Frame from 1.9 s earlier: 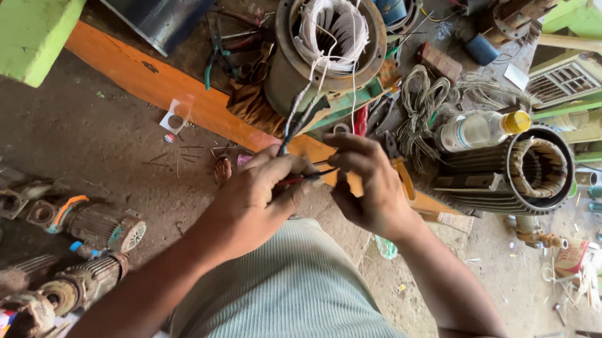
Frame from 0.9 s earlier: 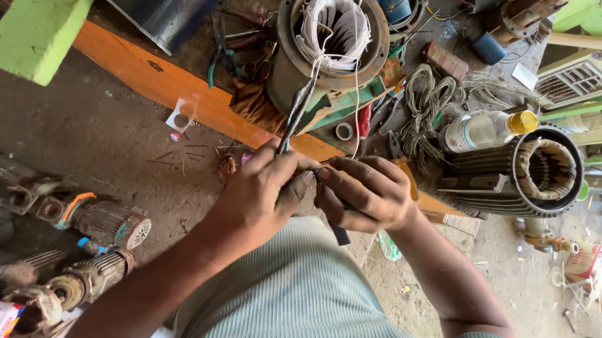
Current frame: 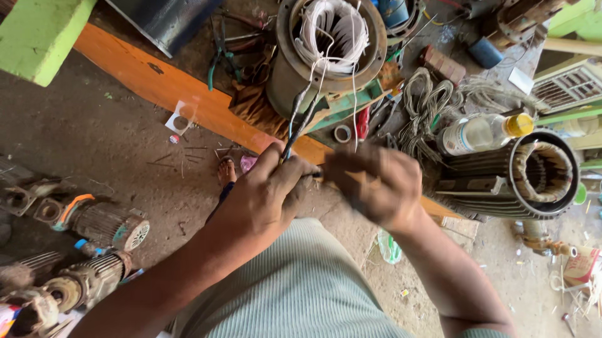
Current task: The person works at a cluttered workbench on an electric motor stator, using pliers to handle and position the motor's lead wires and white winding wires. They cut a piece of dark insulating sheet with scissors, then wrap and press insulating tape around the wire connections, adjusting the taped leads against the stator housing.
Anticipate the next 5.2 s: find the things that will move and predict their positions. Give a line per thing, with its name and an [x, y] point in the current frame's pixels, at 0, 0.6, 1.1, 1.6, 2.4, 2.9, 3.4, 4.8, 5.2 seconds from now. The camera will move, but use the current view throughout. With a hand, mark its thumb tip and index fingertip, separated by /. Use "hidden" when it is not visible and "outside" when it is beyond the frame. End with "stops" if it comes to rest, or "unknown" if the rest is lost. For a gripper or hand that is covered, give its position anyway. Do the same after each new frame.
bunch of taped motor lead wires: [291, 141] [286, 142] [294, 148] [285, 141] [285, 144] [282, 141] [289, 142] [283, 144] [277, 141]
strip of black insulating tape: [350, 195] [326, 207] [315, 161] [320, 206] [315, 183] [310, 192] [310, 154] [307, 190] [303, 181]
left hand: [308, 181]/[308, 167] [304, 183]/[306, 170] [309, 183]/[308, 161] [303, 182]/[303, 166] [301, 184]/[303, 170] [303, 183]/[302, 168] stops
right hand: [322, 167]/[324, 161] [322, 182]/[322, 175] [312, 136]/[314, 125] [320, 169]/[317, 173] [310, 173]/[314, 168] [322, 159]/[322, 143] [311, 134]/[311, 122] [310, 159]/[312, 140] [323, 161]/[315, 147]

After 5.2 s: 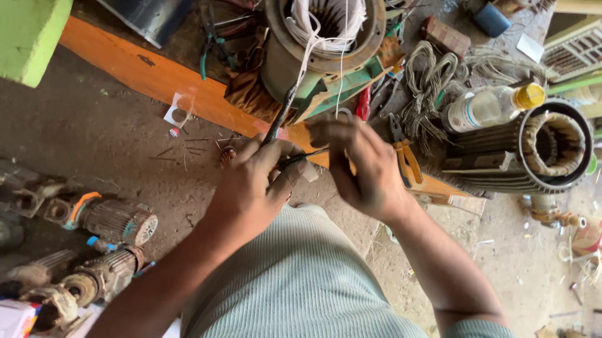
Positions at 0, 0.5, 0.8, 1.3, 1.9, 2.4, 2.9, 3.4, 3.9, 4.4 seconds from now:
bunch of taped motor lead wires: [275, 129] [276, 134] [287, 131] [278, 129] [277, 127] [287, 128] [279, 118] [276, 119] [270, 123] [255, 111]
strip of black insulating tape: [305, 169] [306, 141] [303, 133] [306, 141] [299, 157] [312, 129] [306, 151] [299, 122] [291, 170] [272, 151]
left hand: [303, 167]/[298, 155] [297, 173]/[297, 158] [307, 168]/[301, 145] [298, 167]/[297, 146] [300, 166]/[299, 153] [306, 162]/[303, 141] [298, 162]/[298, 144] [294, 151]/[293, 133] [287, 157]/[284, 146] [264, 153]/[271, 143]
right hand: [324, 147]/[314, 133] [314, 132]/[310, 126] [308, 115]/[304, 105] [310, 140]/[315, 134] [318, 164]/[314, 157] [312, 118]/[308, 113] [316, 155]/[315, 149] [316, 114]/[309, 101] [305, 182]/[305, 176] [286, 165]/[286, 155]

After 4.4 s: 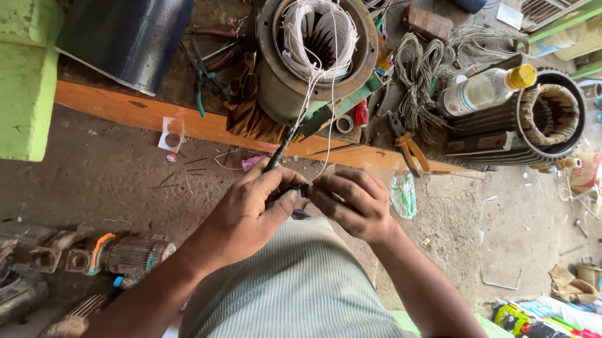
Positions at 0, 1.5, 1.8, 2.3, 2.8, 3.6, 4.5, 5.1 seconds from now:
bunch of taped motor lead wires: [277, 155] [287, 152] [289, 153] [288, 157] [291, 149] [293, 149] [294, 147] [300, 150]
strip of black insulating tape: [301, 190] [315, 166] [320, 180] hidden hidden hidden hidden hidden
left hand: [297, 196]/[299, 183] [308, 181]/[303, 164] [316, 189]/[316, 178] [313, 185]/[309, 172] [308, 193]/[306, 183] [313, 191]/[313, 176] [313, 185]/[307, 172] [325, 179]/[319, 164]
right hand: [314, 197]/[315, 191] [328, 156]/[318, 144] [339, 178]/[335, 172] [323, 168]/[315, 150] [334, 195]/[334, 190] [336, 194]/[329, 177] [337, 195]/[329, 171] [329, 156]/[321, 145]

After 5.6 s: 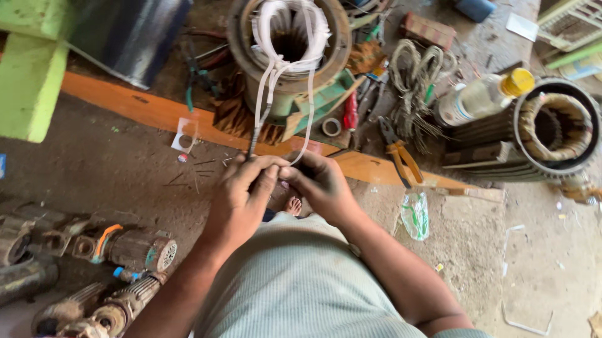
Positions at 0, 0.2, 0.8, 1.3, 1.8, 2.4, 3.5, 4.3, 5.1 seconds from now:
bunch of taped motor lead wires: [253, 146] [251, 145] [252, 153] [246, 162] [252, 145] [250, 147] [220, 158] stops
roll of black insulating tape: [331, 127] [331, 127] [331, 128] [298, 199] [296, 180] [330, 134] [268, 201] [261, 168] [257, 166]
left hand: [274, 169]/[280, 163] [280, 173]/[279, 164] [268, 183]/[271, 170] [278, 202]/[274, 186] [242, 180]/[251, 165] [256, 185]/[285, 188] [214, 191]/[221, 167] [234, 194]/[231, 180] [229, 185]/[223, 184]
right hand: [283, 169]/[280, 170] [291, 178]/[288, 180] [330, 139]/[332, 123] [304, 213]/[301, 204] [302, 196]/[285, 177] [322, 173]/[318, 139] [254, 213]/[260, 209] [259, 188]/[273, 166] [257, 195]/[262, 194]

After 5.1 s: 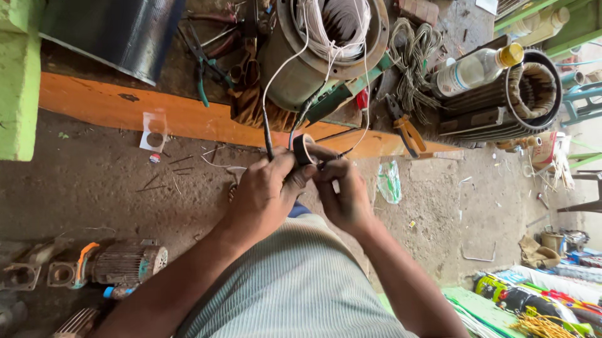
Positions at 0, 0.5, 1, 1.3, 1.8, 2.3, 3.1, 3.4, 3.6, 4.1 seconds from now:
bunch of taped motor lead wires: [288, 143] [282, 139] [282, 136] [287, 144] [290, 136] [291, 136] [300, 138] [300, 136] [297, 136] [301, 129]
roll of black insulating tape: [305, 151] [308, 152] [299, 143] [352, 192] [310, 141] [331, 138] [332, 140] [320, 133] [376, 164] [326, 131]
left hand: [311, 171]/[299, 172] [310, 174]/[299, 168] [302, 166]/[299, 163] [307, 176]/[304, 168] [314, 157]/[301, 165] [327, 164]/[317, 155] [344, 162]/[331, 157] [333, 151]/[321, 162] [329, 152]/[319, 148] [333, 147]/[322, 148]
right hand: [323, 178]/[332, 176] [341, 178]/[350, 168] [323, 171]/[334, 168] [342, 175]/[348, 177] [328, 170]/[340, 166] [351, 164]/[357, 150] [356, 146]/[362, 134] [337, 155]/[348, 149] [357, 153]/[373, 147] [343, 158]/[346, 145]

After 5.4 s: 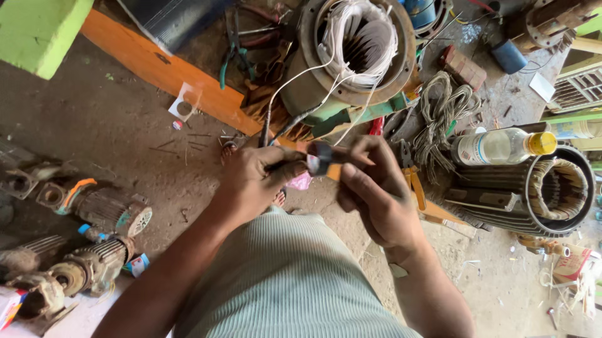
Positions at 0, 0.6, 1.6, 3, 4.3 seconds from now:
bunch of taped motor lead wires: [276, 136] [282, 134] [279, 139] [292, 137] [262, 163]
roll of black insulating tape: [319, 159] [318, 159] [312, 155] [345, 183] [277, 211]
left hand: [302, 170]/[303, 162] [304, 165]/[295, 160] [306, 171]/[301, 165] [309, 171]/[311, 164] [257, 204]/[262, 189]
right hand: [352, 174]/[360, 165] [324, 178]/[336, 178] [331, 170]/[325, 147] [366, 175]/[327, 144] [257, 227]/[278, 219]

